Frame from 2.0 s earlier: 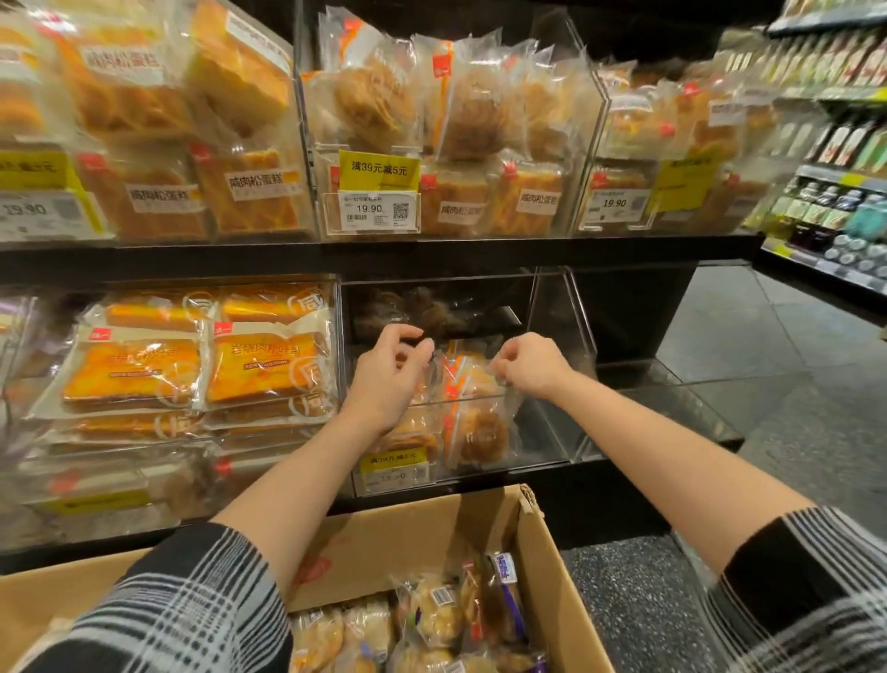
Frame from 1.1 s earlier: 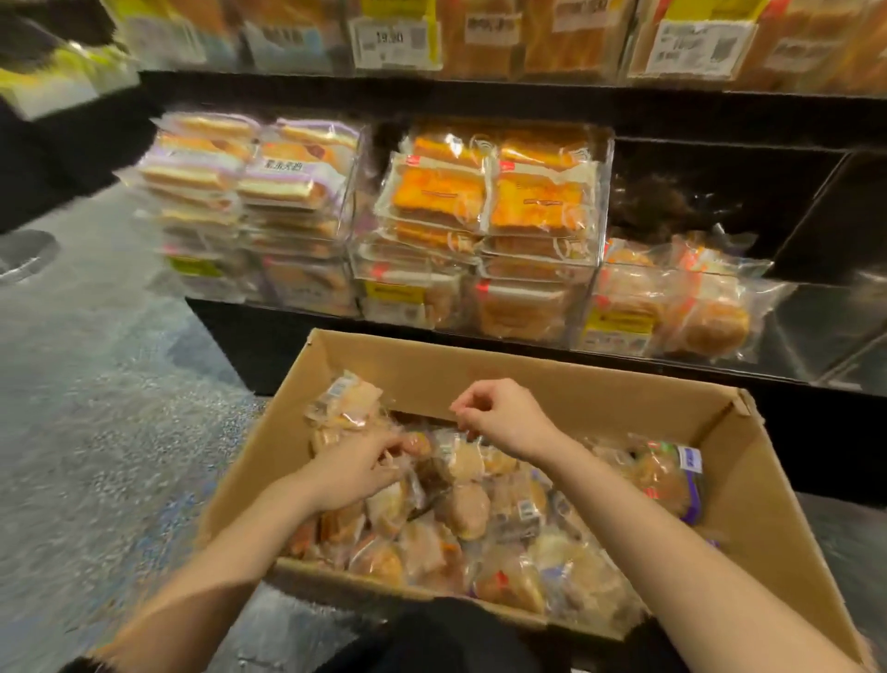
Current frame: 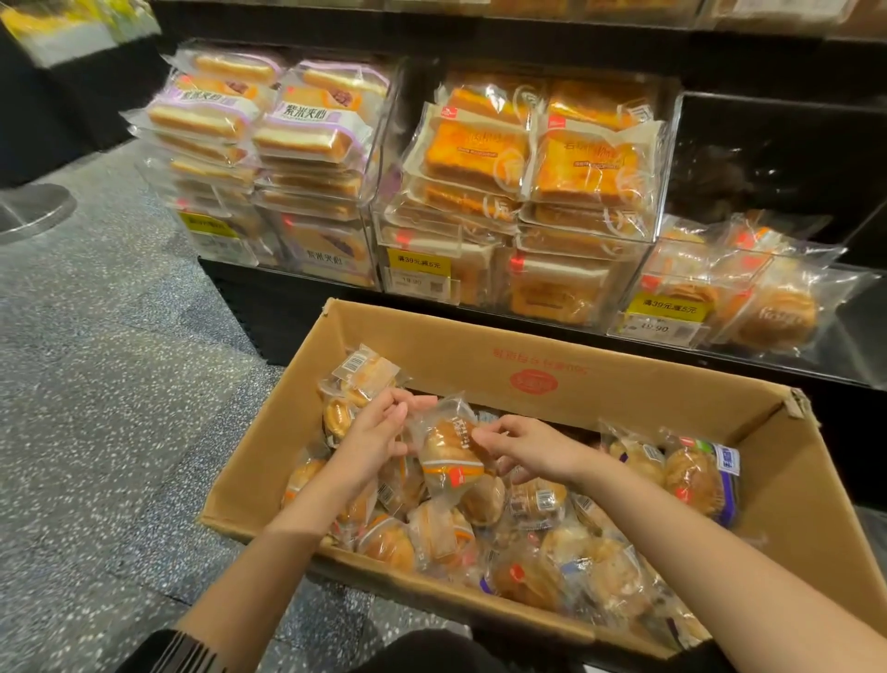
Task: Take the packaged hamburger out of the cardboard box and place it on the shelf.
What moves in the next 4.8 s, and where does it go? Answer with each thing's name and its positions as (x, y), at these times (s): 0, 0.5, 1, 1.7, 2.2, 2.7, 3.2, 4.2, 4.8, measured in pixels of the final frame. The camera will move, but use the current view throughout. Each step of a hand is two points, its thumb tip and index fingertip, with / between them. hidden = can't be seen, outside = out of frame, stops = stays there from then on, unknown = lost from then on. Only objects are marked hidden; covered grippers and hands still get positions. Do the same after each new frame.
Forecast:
packaged pale hamburger: (449, 447) (446, 442) (469, 438) (547, 378) outside outside (862, 222) (857, 240) outside
packaged hamburger with orange stripe: (363, 376) (363, 376) (368, 379) (446, 364) (698, 226) (764, 172) (771, 175) (785, 192) (716, 212)
left hand: (409, 403)/(419, 414) (423, 417)/(430, 422) (368, 413)/(377, 361) (402, 324)/(420, 340) (630, 187)/(625, 174) (732, 154)/(704, 151) (763, 152)/(752, 129) (792, 164)/(778, 144) (804, 207)/(790, 177)
right hand: (468, 431)/(474, 440) (420, 479)/(452, 403) (461, 451)/(481, 427) (548, 381)/(568, 366) outside outside (862, 209)/(869, 190) (851, 224)/(862, 198) outside

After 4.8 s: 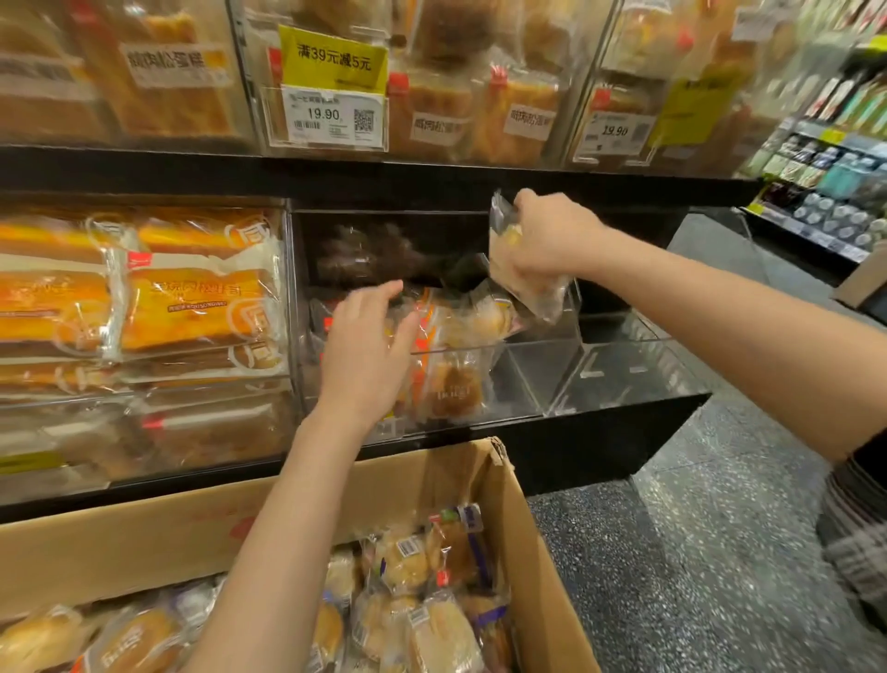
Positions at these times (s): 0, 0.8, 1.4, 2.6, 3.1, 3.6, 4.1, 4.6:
packaged pale hamburger: (524, 261) (534, 338) (513, 347) (502, 386) stops
packaged hamburger with orange stripe: (363, 316) (356, 326) (356, 324) (364, 342) stops
left hand: (413, 312)/(401, 281) (426, 334)/(414, 344) (427, 334)/(418, 339) outside/(142, 659) outside outside outside outside
right hand: (504, 252)/(517, 214) (515, 322)/(517, 298) (507, 313)/(507, 317) (192, 514)/(182, 525) outside outside outside outside/(166, 638)

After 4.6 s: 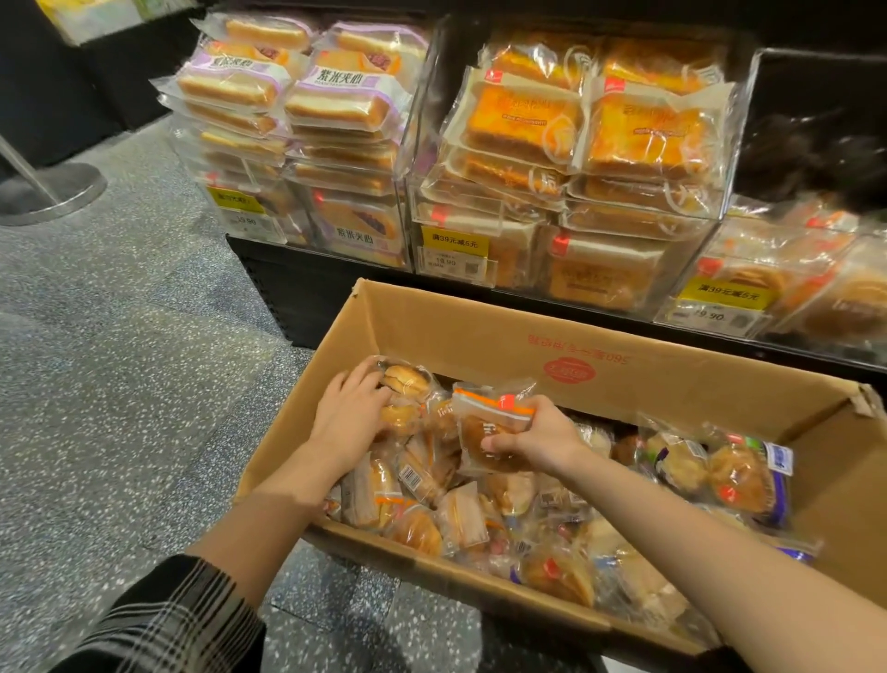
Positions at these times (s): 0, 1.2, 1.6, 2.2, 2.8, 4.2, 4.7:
packaged hamburger with orange stripe: (492, 427) outside (821, 123) (774, 137) hidden (808, 125) (808, 125)
packaged hamburger with orange stripe: (398, 413) (719, 158) (694, 104) (688, 113) (843, 116) (782, 180) (782, 180)
left hand: (391, 411)/(395, 391) (712, 168)/(668, 156) (688, 137)/(631, 112) (689, 142)/(628, 125) (746, 118)/(741, 95) (657, 150)/(690, 136) (489, 402)/(493, 400)
right hand: (477, 442)/(505, 408) outside (858, 146)/(875, 88) (799, 127)/(807, 99) (839, 120)/(863, 110) (804, 223)/(769, 214) (541, 398)/(519, 401)

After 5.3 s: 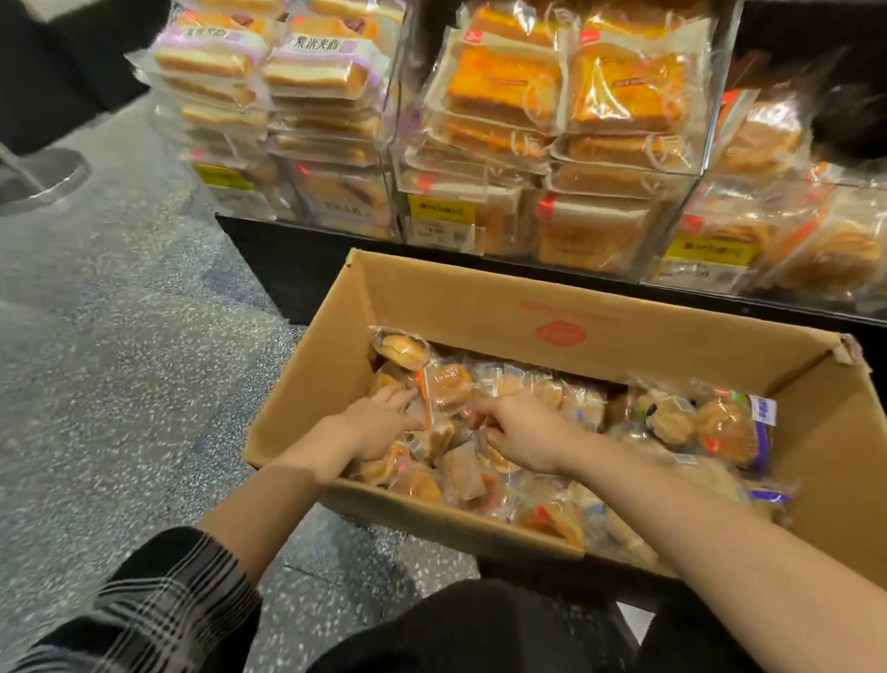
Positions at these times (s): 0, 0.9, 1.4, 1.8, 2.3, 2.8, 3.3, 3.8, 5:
packaged hamburger with orange stripe: (402, 413) (492, 373) (553, 380) (544, 390) (556, 392) (718, 349) outside outside outside
packaged hamburger with orange stripe: (446, 386) (446, 386) (445, 386) (447, 381) (464, 384) (578, 330) (771, 166) (766, 68) (770, 119)
left hand: (372, 425)/(430, 418) (470, 404)/(459, 400) (432, 412)/(416, 392) (440, 388)/(428, 402) (470, 397)/(425, 369) (580, 369)/(551, 314) (822, 136)/(750, 78) (794, 32)/outside (791, 49)/outside
right hand: (487, 425)/(469, 423) (508, 339)/(479, 360) (520, 372)/(548, 367) (518, 387)/(546, 380) (529, 392)/(557, 381) (725, 321)/(699, 337) outside outside (884, 58)/(843, 90)

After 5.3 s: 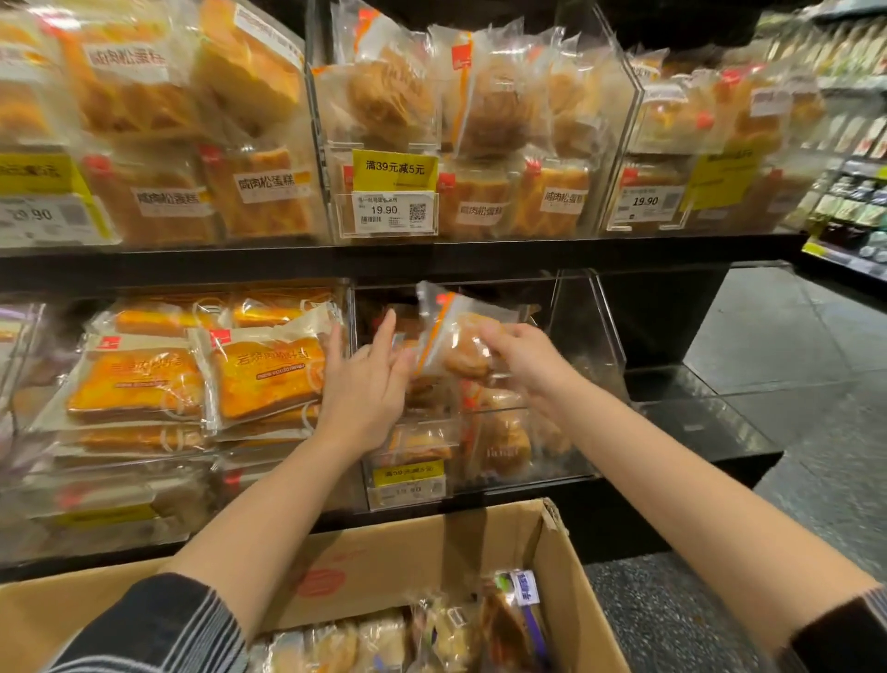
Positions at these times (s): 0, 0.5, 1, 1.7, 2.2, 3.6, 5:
packaged hamburger with orange stripe: (463, 339) (486, 364) (493, 365) stops
packaged hamburger with orange stripe: hidden hidden hidden hidden hidden outside (270, 630)
left hand: (407, 339)/(391, 310) (426, 361)/(423, 361) (430, 427)/(447, 395) outside outside outside (200, 654)/(223, 621)
right hand: (475, 327)/(474, 340) (487, 341)/(509, 347) (506, 383)/(499, 364) outside outside outside outside

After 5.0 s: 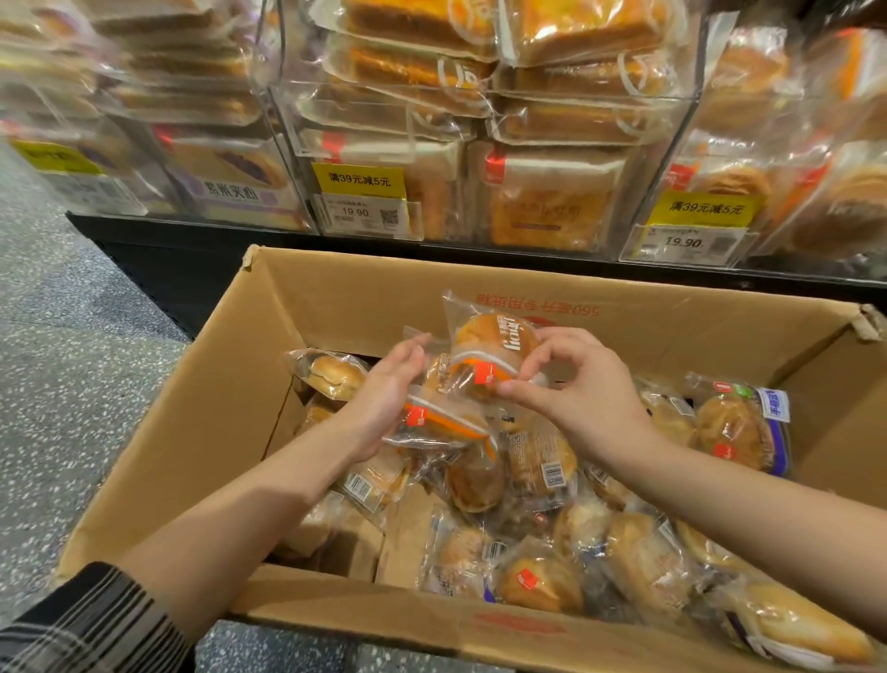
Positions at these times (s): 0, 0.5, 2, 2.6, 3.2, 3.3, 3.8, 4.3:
packaged hamburger with orange stripe: (852, 76) (852, 76) (852, 76) (852, 76) (852, 76) (886, 87) (821, 105) (844, 56)
packaged hamburger with orange stripe: (492, 350) (599, 299) (760, 53) (770, 70) (762, 30) stops
packaged hamburger with orange stripe: (432, 405) (495, 356) (634, 10) (690, 1) outside outside outside outside
left hand: (430, 348)/(441, 334) (486, 287)/(507, 287) outside outside outside outside (844, 98)/(865, 22) (869, 35)/outside
right hand: (491, 386)/(514, 382) (580, 332)/(616, 247) (713, 43)/outside outside outside outside outside outside

